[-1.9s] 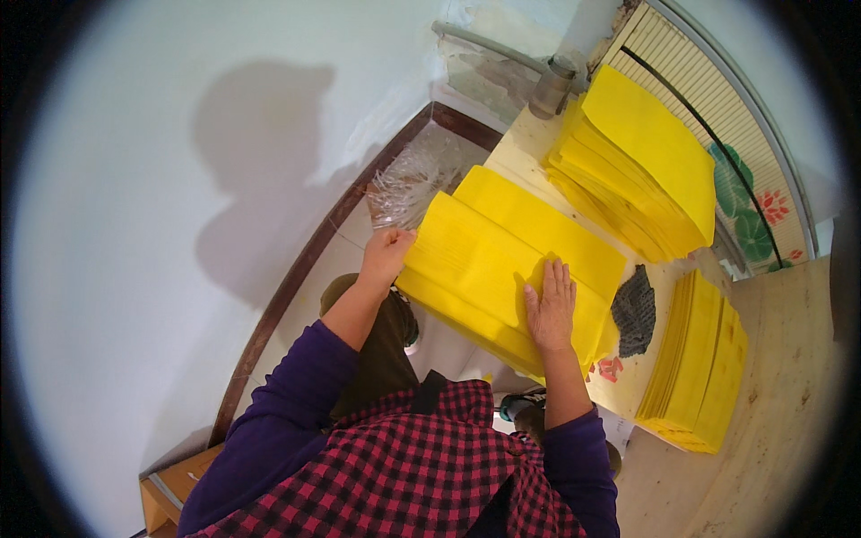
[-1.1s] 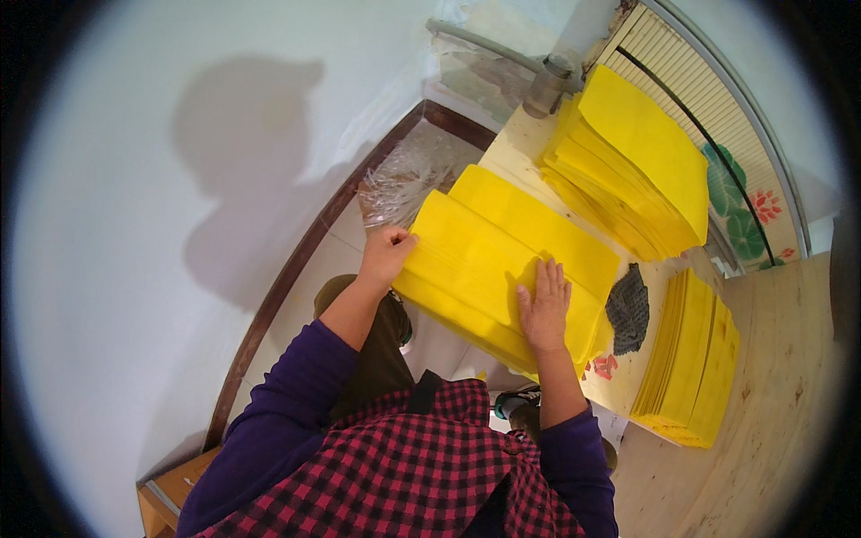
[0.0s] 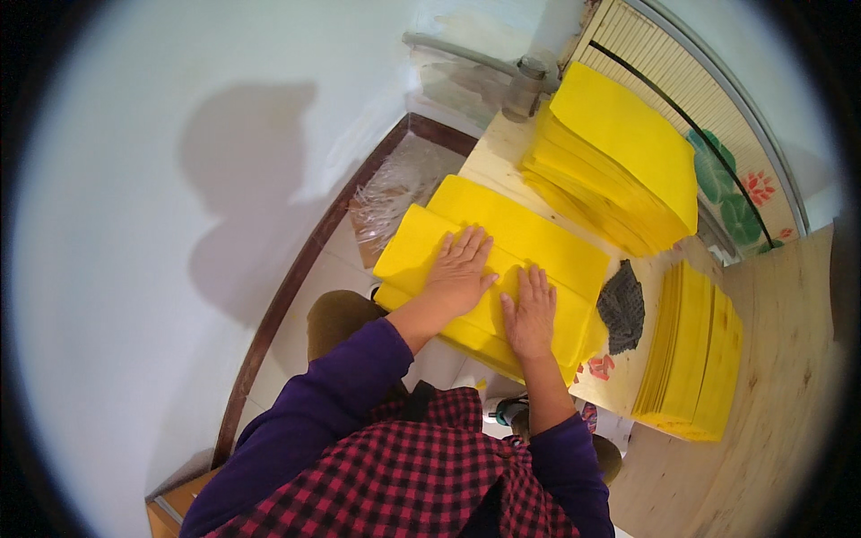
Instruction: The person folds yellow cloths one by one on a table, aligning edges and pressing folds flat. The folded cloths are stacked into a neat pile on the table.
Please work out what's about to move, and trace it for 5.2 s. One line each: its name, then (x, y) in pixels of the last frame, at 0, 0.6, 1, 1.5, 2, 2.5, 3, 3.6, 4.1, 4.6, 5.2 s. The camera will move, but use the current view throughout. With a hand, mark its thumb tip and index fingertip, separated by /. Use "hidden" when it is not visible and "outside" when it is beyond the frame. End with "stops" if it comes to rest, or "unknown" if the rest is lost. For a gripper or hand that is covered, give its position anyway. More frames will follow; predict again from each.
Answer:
left hand: (493, 275)/(488, 238) (486, 277)/(482, 239) (454, 254)/(443, 219) (495, 263)/(485, 221) (448, 244)/(434, 210) (494, 268)/(490, 238) (494, 270)/(488, 243) (485, 274)/(483, 248) (483, 278)/(480, 250) (458, 266)/(443, 229) (448, 254)/(437, 221)
right hand: (502, 297)/(524, 271) (498, 286)/(535, 266) (521, 292)/(561, 277) (524, 292)/(563, 277) unknown

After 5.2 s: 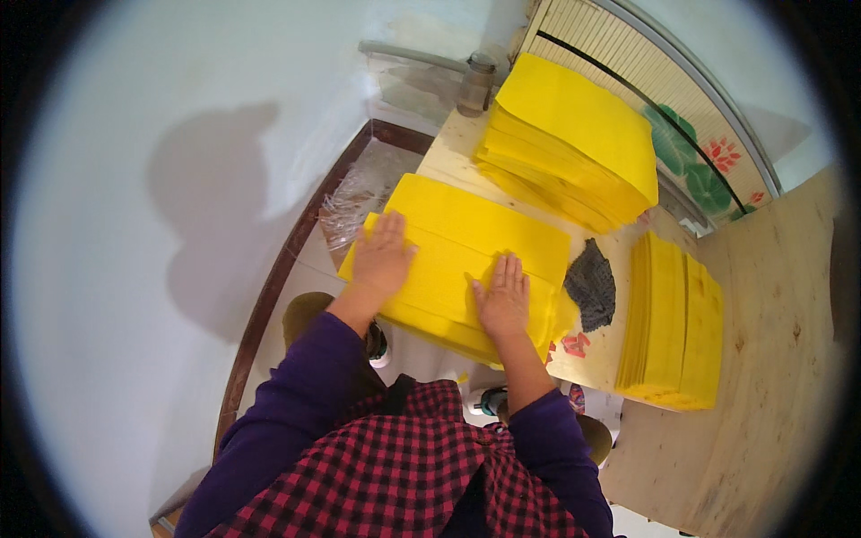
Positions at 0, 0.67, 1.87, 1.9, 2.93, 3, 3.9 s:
folded yellow cloth: (448, 280) (430, 274) (678, 330) (681, 330) (679, 309) (680, 313) (665, 326)
left hand: (411, 249)/(399, 219) (340, 249)/(324, 220) (642, 339)/(641, 327) (644, 340)/(645, 327) (662, 301)/(659, 285) (665, 299)/(663, 286) (661, 292)/(653, 287)
right hand: (474, 282)/(506, 257) (447, 258)/(451, 242) (646, 357)/(651, 348) (648, 357)/(653, 349) (635, 394)/(634, 388) (642, 393)/(640, 387) (658, 376)/(669, 375)

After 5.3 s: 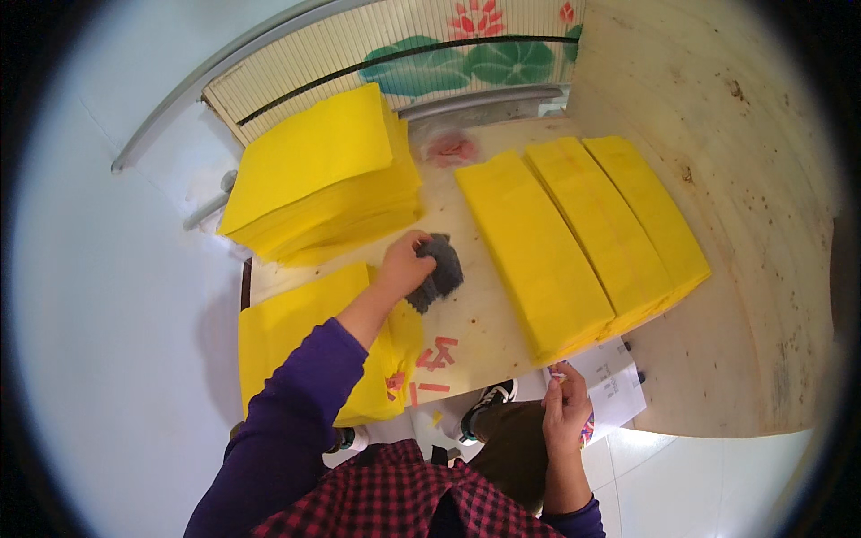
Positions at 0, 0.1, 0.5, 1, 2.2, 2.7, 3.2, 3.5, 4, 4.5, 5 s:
dark gray rag: (436, 270) (435, 241) (500, 103) (511, 143) stops
flat yellow cloth: (303, 323) (303, 323) (303, 323) (303, 323) (303, 323) (303, 323) (303, 323) (303, 323) (303, 323) (306, 353) (309, 350)
left hand: (430, 261)/(429, 240) (425, 227)/(424, 208) (480, 77)/(463, 73) (352, 233)/(359, 206) (388, 409)/(378, 379) (346, 400)/(339, 381) (242, 379)/(240, 373) (232, 344)/(246, 336) (236, 329)/(257, 320) (266, 373)/(264, 366) (262, 365)/(261, 358)
right hand: (553, 380)/(560, 367) (552, 380)/(558, 368) (542, 381)/(548, 368) (547, 378)/(546, 375) (406, 382)/(414, 383) (413, 375)/(419, 377) (352, 362)/(353, 351) (371, 341)/(370, 325) (376, 355)/(376, 339) (371, 348)/(368, 337) (376, 342)/(374, 329)

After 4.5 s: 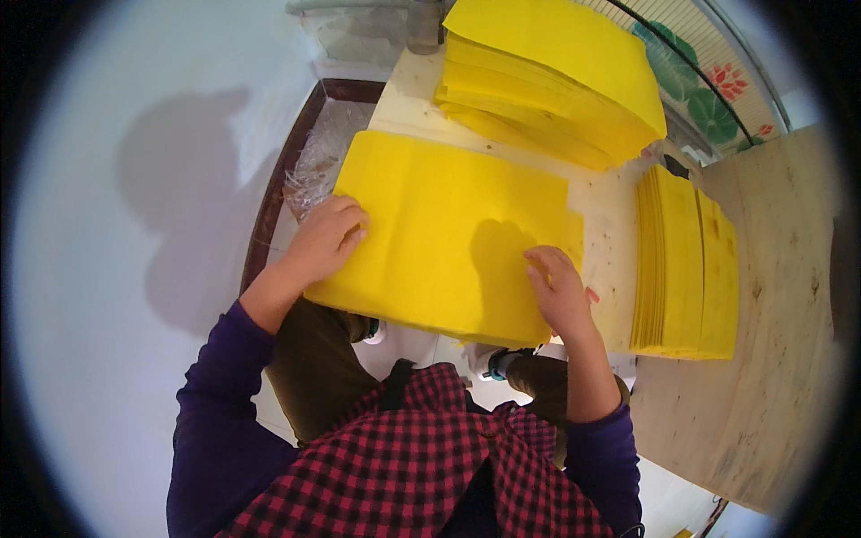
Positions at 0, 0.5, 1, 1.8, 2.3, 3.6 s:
left hand: (360, 230)/(360, 219) (359, 217)/(362, 206) (370, 212)/(373, 199) (360, 211)/(363, 201) (356, 227)/(358, 218) (360, 221)/(366, 208)
right hand: (536, 267)/(534, 253) (538, 262)/(538, 248) (537, 253)/(538, 240) (536, 242)/(540, 229) (524, 252)/(530, 239) (531, 240)/(533, 226)

